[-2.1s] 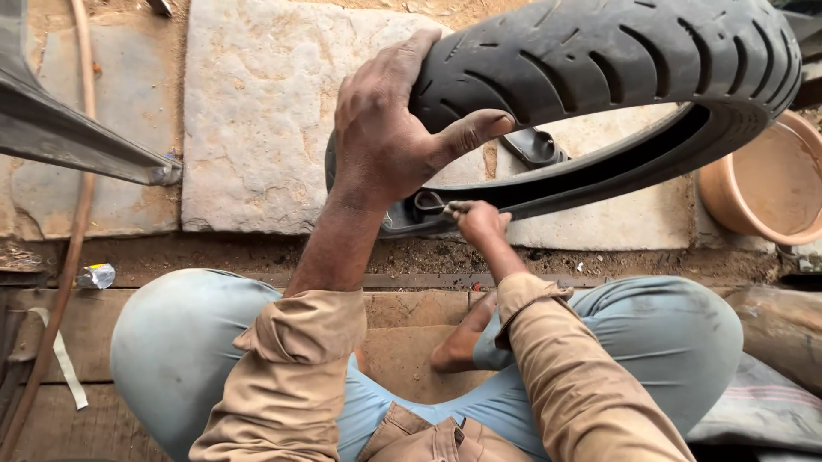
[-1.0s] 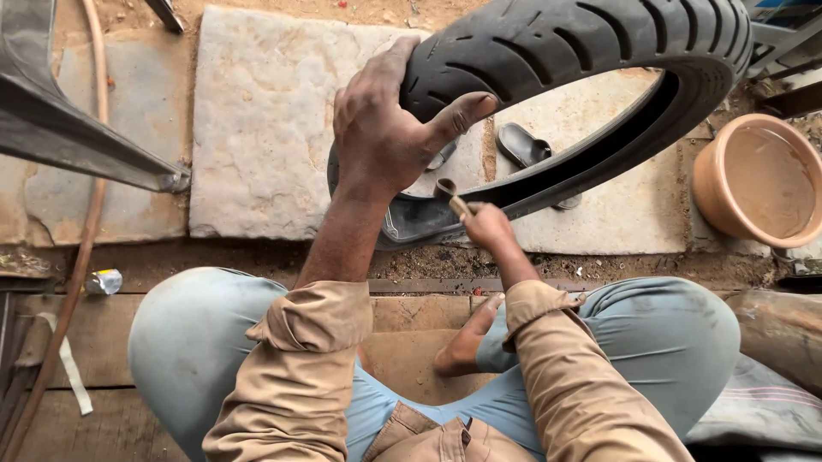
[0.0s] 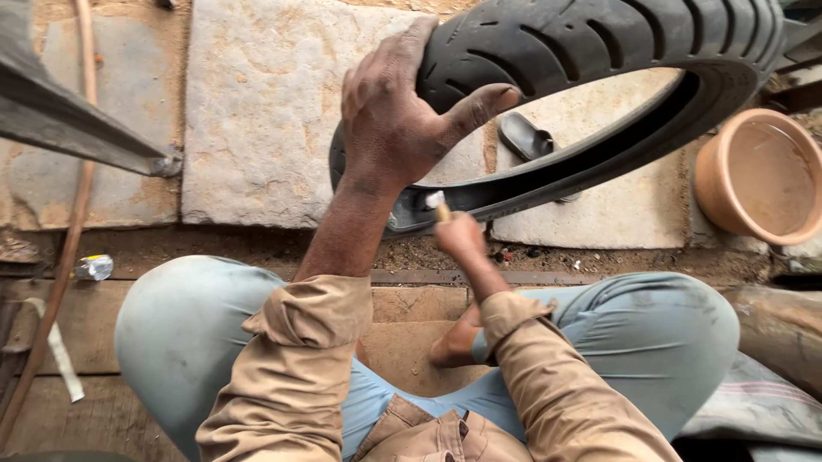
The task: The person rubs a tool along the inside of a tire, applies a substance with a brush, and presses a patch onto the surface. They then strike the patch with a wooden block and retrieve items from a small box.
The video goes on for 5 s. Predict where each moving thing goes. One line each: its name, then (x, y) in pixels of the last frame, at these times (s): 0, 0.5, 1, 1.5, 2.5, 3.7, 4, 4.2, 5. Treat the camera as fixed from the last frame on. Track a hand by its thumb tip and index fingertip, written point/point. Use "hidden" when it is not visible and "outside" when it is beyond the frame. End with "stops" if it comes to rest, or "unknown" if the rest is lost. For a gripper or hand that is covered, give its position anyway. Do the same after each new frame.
wooden-handled metal loop scraper: (442, 210) (430, 214) (445, 212) (446, 213) (433, 213) (443, 208) (435, 213) (429, 215) (426, 217)
right hand: (438, 226)/(443, 224) (437, 231)/(439, 222) (441, 230)/(443, 224) (448, 226)/(447, 226) (436, 220)/(431, 220) (436, 223)/(437, 228) (434, 231)/(434, 226) (425, 230)/(424, 230) (423, 235)/(429, 224)

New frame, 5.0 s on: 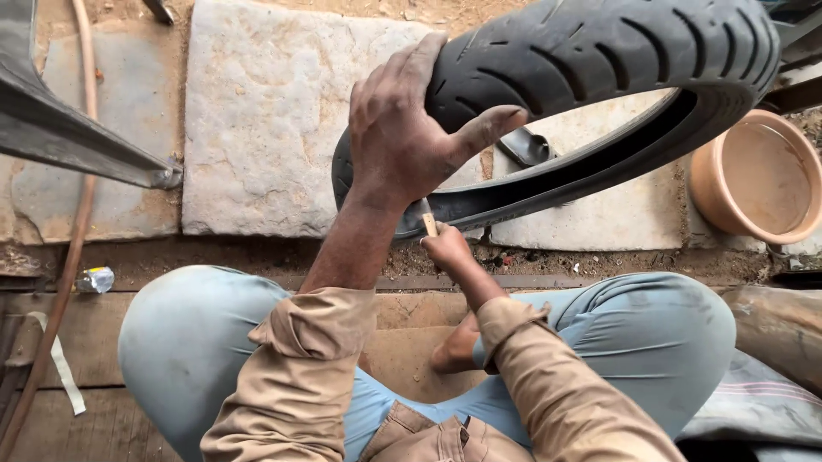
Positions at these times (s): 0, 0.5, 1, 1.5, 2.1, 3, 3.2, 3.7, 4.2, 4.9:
black motorcycle tire: (563, 77) (566, 73) (554, 81) (565, 78) (557, 83) (556, 70) (560, 79) (602, 69) (587, 67) (569, 70)
wooden-handled metal loop scraper: (428, 221) (425, 220) (432, 220) (450, 216) (421, 223) (431, 220) (430, 222) (422, 221) (426, 230) (421, 217)
left hand: (511, 126)/(433, 35) (513, 124)/(438, 33) (512, 129)/(433, 38) (519, 128)/(441, 36) (510, 128)/(435, 39) (257, 40)/outside (276, 49)/outside (503, 128)/(467, 49) (508, 135)/(443, 58) (496, 139)/(431, 52)
right hand: (425, 239)/(430, 228) (424, 240)/(428, 229) (432, 238)/(434, 227) (441, 230)/(443, 227) (415, 241)/(417, 233) (425, 235)/(427, 234) (422, 236)/(426, 235) (423, 240)/(428, 243) (427, 248)/(435, 245) (429, 241)/(428, 234)

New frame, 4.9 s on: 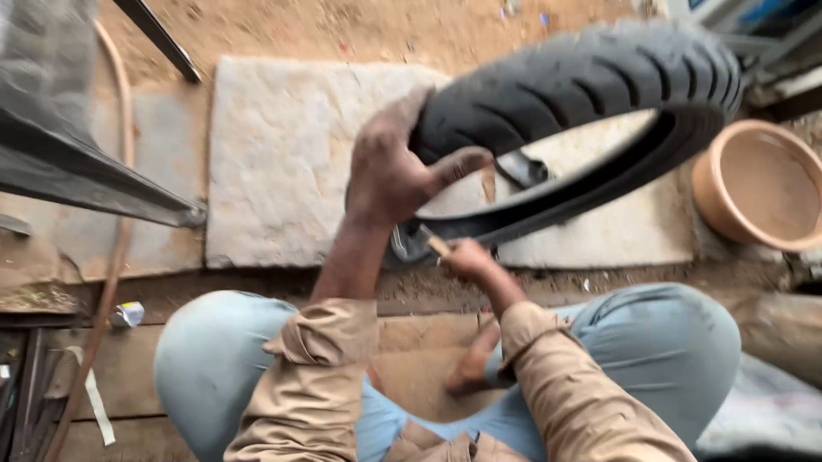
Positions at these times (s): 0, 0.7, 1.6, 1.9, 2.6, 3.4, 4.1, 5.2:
black motorcycle tire: (550, 105) (568, 111) (581, 126) (568, 117) (559, 113) (548, 117) (549, 119) (536, 119)
wooden-handled metal loop scraper: (435, 243) (451, 242) (437, 244) (438, 241) (451, 232) (457, 235) (451, 237) (438, 239)
right hand: (443, 265)/(442, 258) (448, 258)/(453, 244) (436, 260)/(437, 246) (442, 261)/(445, 242) (446, 251)/(443, 243) (458, 247)/(464, 249) (451, 251)/(455, 252) (443, 253)/(448, 253)

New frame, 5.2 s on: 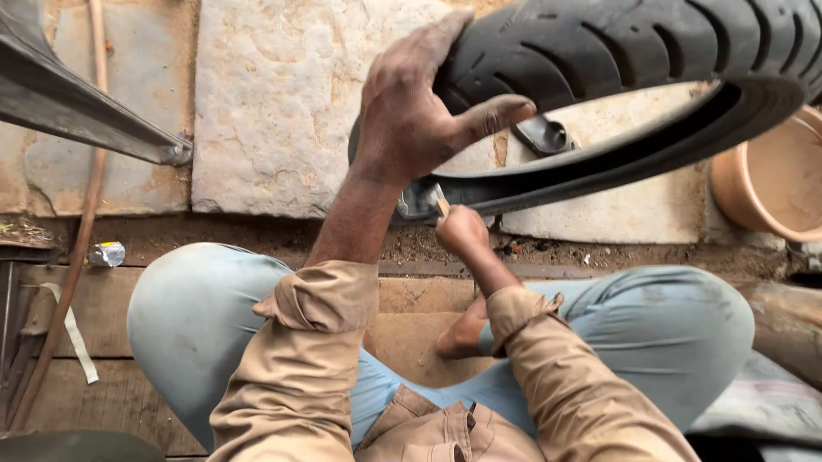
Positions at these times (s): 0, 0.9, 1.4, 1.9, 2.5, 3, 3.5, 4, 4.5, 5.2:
black motorcycle tire: (597, 67) (591, 69) (595, 67) (605, 65) (600, 65) (601, 64) (600, 64) (599, 66) (616, 57) (642, 53)
left hand: (523, 121)/(462, 21) (522, 123)/(459, 18) (516, 123)/(458, 20) (527, 122)/(468, 16) (525, 123)/(464, 19) (528, 123)/(465, 16) (528, 121)/(468, 18) (525, 124)/(460, 18) (524, 116)/(461, 12) (492, 85)/(450, 33)
right hand: (446, 219)/(450, 220) (447, 217)/(454, 220) (443, 214)/(447, 207) (452, 217)/(455, 216) (450, 216)/(450, 213) (450, 220)/(454, 221) (441, 215)/(436, 221) (453, 214)/(450, 220) (450, 224)/(450, 223) (463, 233)/(478, 234)

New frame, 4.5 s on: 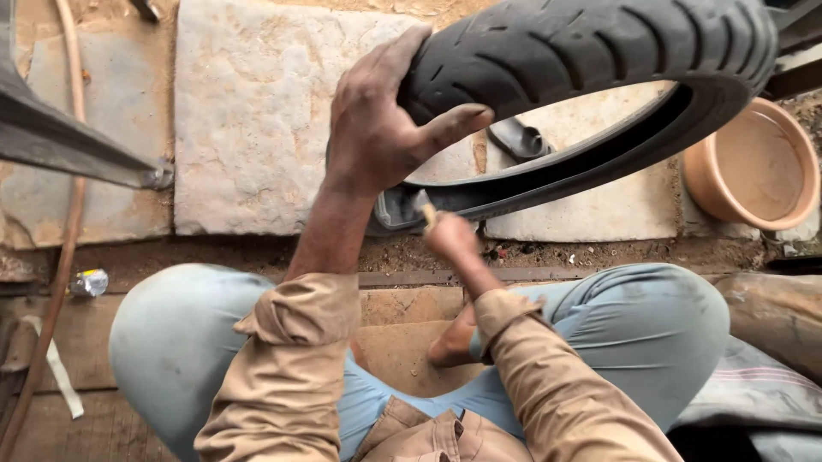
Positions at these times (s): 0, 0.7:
black motorcycle tire: (565, 67) (590, 62)
left hand: (486, 124)/(422, 29) (452, 97)/(414, 49)
right hand: (432, 229)/(433, 228) (447, 238)/(461, 238)

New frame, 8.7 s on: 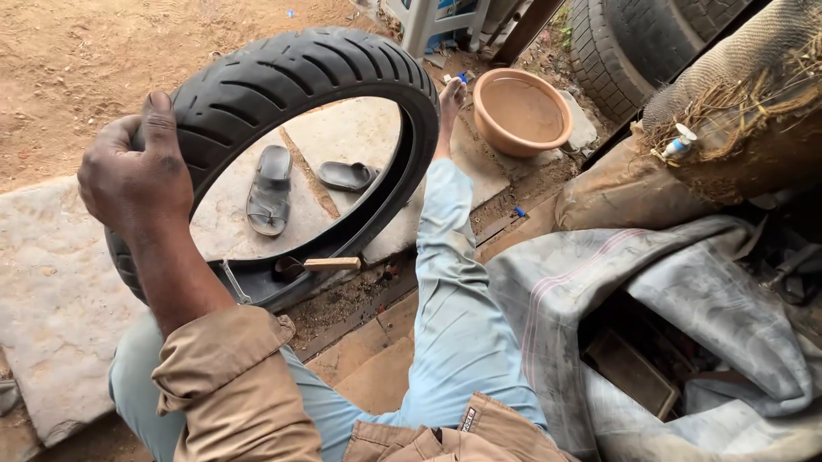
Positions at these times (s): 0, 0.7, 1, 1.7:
black motorcycle tire: (263, 103) hidden hidden (232, 108)
wooden-handled metal loop scraper: (319, 264) (319, 264) (319, 264) (324, 183)

